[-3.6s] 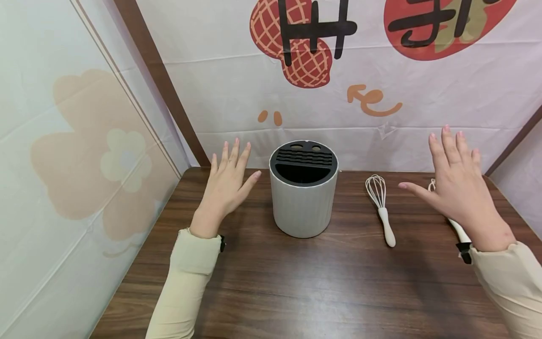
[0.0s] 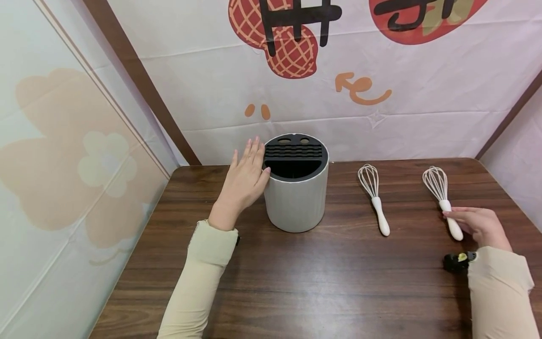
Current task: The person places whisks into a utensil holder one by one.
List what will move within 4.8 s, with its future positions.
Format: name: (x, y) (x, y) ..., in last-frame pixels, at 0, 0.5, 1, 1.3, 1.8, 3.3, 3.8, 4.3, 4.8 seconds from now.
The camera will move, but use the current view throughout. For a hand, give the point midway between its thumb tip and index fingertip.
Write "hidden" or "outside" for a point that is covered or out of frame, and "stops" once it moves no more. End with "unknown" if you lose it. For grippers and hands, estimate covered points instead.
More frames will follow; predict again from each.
white whisk: (445, 204) (448, 204) (449, 204) (449, 205) (448, 204) (437, 191) (435, 189) stops
right hand: (433, 211) (434, 211) (433, 211) (434, 210) (433, 210) (423, 199) (419, 197) stops

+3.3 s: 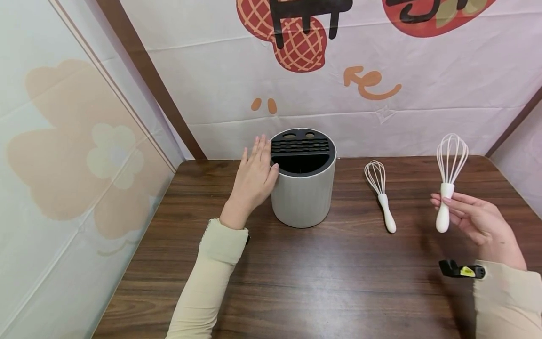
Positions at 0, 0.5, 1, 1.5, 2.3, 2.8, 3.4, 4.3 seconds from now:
white whisk: (447, 188) (445, 187) (445, 184) (446, 183) (439, 181) (433, 179) (431, 177) (425, 174)
right hand: (432, 196) (427, 195) (428, 192) (428, 191) (422, 190) (416, 188) (414, 187) (408, 183)

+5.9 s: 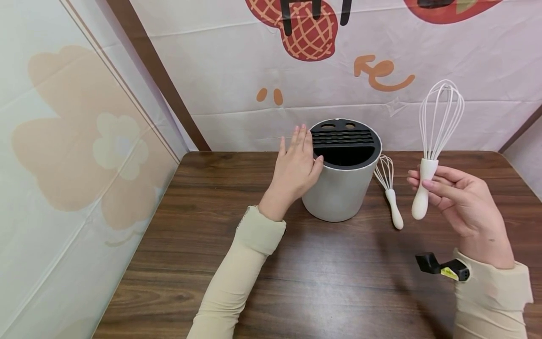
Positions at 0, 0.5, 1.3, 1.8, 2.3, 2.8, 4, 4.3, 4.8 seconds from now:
white whisk: (429, 165) (425, 161) (413, 146) (410, 140) (406, 133) (392, 126) (363, 113) (358, 117) (351, 124)
right hand: (411, 175) (407, 172) (394, 157) (391, 151) (386, 143) (372, 136) (343, 123) (338, 125) (335, 129)

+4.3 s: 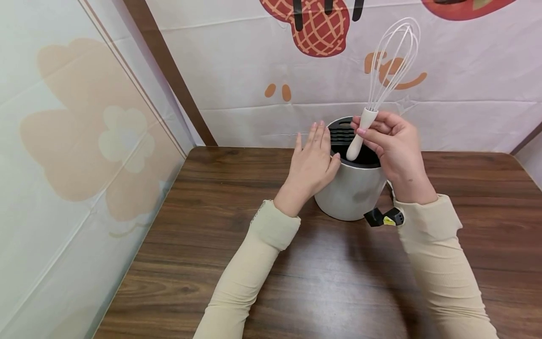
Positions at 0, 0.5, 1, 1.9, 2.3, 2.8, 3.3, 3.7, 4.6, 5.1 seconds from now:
white whisk: (369, 114) (362, 120) (360, 125) (355, 138) (355, 141) (354, 144) (353, 148) (351, 149) (349, 151) (346, 150)
right hand: (349, 122) (346, 125) (344, 125) (344, 124) (344, 124) (342, 124) (341, 124) (339, 124) stops

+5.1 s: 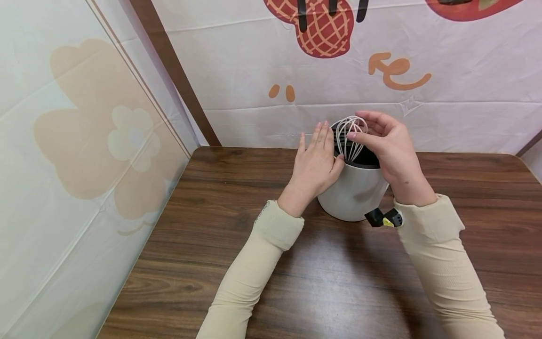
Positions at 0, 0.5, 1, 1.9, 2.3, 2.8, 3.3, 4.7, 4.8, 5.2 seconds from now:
right hand: (340, 125) (341, 124) (346, 123) (370, 128) (386, 134) (399, 142) (409, 151) (409, 172) (408, 175) (406, 182)

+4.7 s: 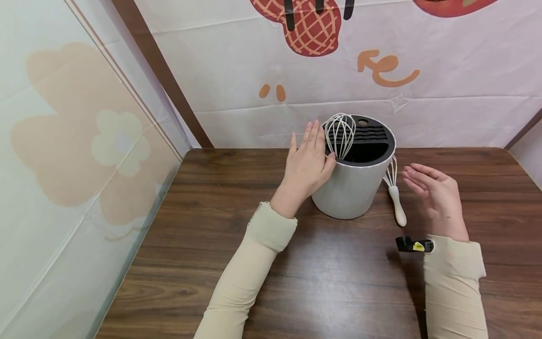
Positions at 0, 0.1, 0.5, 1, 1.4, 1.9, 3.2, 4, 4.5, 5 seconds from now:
white whisk: (394, 191) (394, 191) (394, 191) (394, 191) (394, 191) (394, 191) (395, 190) (403, 186) (407, 186) (410, 188)
right hand: (399, 168) (399, 171) (397, 178) (395, 181) (394, 184) (390, 187) (384, 198) (392, 192) stops

